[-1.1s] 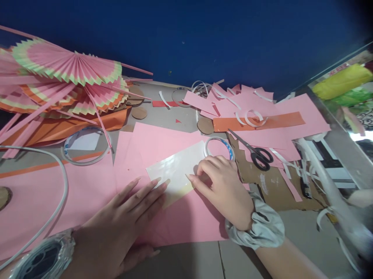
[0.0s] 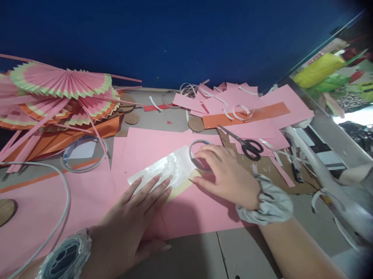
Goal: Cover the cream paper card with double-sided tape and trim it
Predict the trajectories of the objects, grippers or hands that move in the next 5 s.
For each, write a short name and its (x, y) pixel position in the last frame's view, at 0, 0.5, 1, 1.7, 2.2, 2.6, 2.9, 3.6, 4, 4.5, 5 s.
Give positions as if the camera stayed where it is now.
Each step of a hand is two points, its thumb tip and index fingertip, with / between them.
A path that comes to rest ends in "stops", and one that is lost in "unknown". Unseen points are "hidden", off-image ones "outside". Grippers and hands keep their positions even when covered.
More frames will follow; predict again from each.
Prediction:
cream paper card: (164, 178) (156, 185) (156, 185) (156, 185) (155, 185) (156, 185) (157, 185) (157, 185) (158, 185) (161, 187) (178, 179)
thin double-sided tape roll: (202, 155) (205, 156) (215, 159) stops
left hand: (168, 238)/(173, 189) (162, 252)/(159, 206) (165, 248)/(170, 198) (163, 252)/(173, 201) (161, 245)/(172, 201) unknown
right hand: (194, 176)/(196, 161) (203, 174)/(207, 165) (188, 181)/(197, 183) (186, 178)/(193, 183) (187, 178)/(190, 183) (190, 178)/(192, 184) (191, 178)/(195, 183) (195, 173)/(202, 176) (195, 170)/(199, 173) (198, 173)/(203, 176) (204, 180)/(206, 182)

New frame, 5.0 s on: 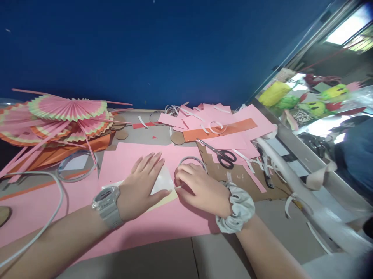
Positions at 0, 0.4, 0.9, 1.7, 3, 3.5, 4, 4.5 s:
cream paper card: (156, 186) (157, 185) (154, 188) (139, 205) (143, 208) (146, 210) (145, 207) (141, 209)
left hand: (169, 188)/(166, 161) (170, 193)/(167, 161) (165, 186)/(167, 169) (163, 174)/(155, 177) (164, 176)/(156, 183) (163, 178)/(148, 184) (162, 176)/(147, 184) (161, 173)/(150, 182)
right hand: (179, 186)/(180, 187) (179, 183)/(182, 186) (180, 183)/(182, 186) (174, 190)/(178, 186) (176, 212)/(172, 181) (177, 186)/(184, 190) (193, 163)/(185, 156) (172, 180)/(176, 171)

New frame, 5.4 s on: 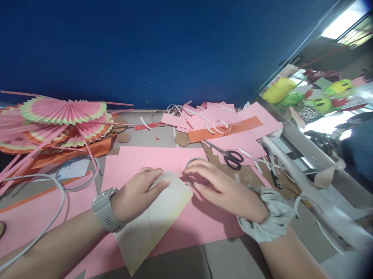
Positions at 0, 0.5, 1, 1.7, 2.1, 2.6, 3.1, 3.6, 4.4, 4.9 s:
black-handled scissors: (227, 156) (235, 164) (236, 224) (226, 210) (220, 210) stops
left hand: (169, 180)/(156, 189) (174, 197)/(166, 191) (174, 187)/(163, 192) (173, 185)/(161, 190) (174, 186)/(163, 192) (175, 188)/(167, 191) (174, 188)/(168, 189) stops
right hand: (198, 184)/(185, 176) (244, 171)/(244, 171) (239, 239)/(239, 230) (230, 224)/(227, 220) (221, 225)/(225, 219) (218, 220)/(225, 219) (217, 218)/(228, 217) (215, 213)/(228, 216) (217, 218)/(225, 219) (217, 217)/(224, 220)

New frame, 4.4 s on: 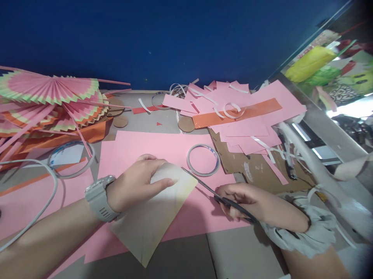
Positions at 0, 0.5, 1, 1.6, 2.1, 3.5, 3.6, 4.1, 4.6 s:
right hand: (223, 209)/(231, 211) (222, 208)/(231, 212) (223, 207)/(226, 212) (223, 210)/(230, 214) (225, 210)/(226, 213) (229, 226)/(227, 220) (227, 222)/(230, 219) (225, 215)/(232, 218) (225, 218)/(230, 217)

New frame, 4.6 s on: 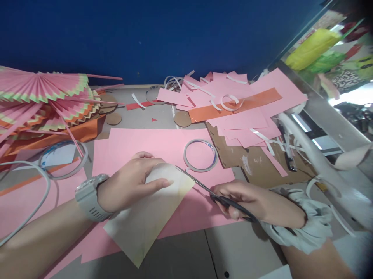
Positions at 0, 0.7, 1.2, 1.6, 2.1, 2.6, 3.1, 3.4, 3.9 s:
cream paper card: (149, 212) (151, 213) (150, 212) (150, 212) (152, 213) (149, 214) (144, 216) (140, 217) (140, 220)
black-handled scissors: (219, 197) (218, 197) (218, 196) (217, 196) (218, 195) (229, 207) (242, 149) (234, 141) (237, 140)
left hand: (172, 179)/(168, 178) (172, 181)/(169, 175) (172, 180)/(170, 175) (172, 181)/(169, 176) (172, 182)/(169, 175) (172, 182)/(169, 177) (170, 189)/(167, 177) (170, 196)/(170, 181) (171, 204)/(172, 180)
right hand: (223, 213)/(228, 212) (220, 211)/(227, 213) (221, 211)/(224, 212) (218, 204)/(223, 213) (217, 208)/(223, 211) (273, 249)/(218, 223) (243, 157)/(243, 158) (242, 146)/(246, 146) (227, 146)/(222, 149)

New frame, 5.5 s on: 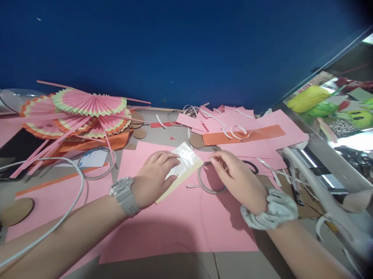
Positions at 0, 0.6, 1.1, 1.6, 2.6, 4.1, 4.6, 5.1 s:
cream paper card: (180, 167) (180, 170) (181, 178) (177, 175) (184, 179) (194, 172) stops
thin double-sided tape roll: (212, 177) (212, 172) (197, 170) (203, 171) (189, 182) (236, 172) (243, 184) (242, 182)
left hand: (175, 174)/(182, 165) (175, 165)/(183, 161) (184, 184)/(192, 178) (168, 223)/(176, 189) (157, 204)/(160, 197) (175, 176)/(171, 178) (171, 173)/(164, 180) (170, 174)/(166, 181)
right hand: (213, 160)/(211, 161) (220, 184)/(221, 187) (209, 182)/(205, 184) (204, 182)/(204, 187) (202, 195)/(194, 199) (232, 180)/(241, 183) (228, 196)/(241, 192) (180, 175)/(177, 168)

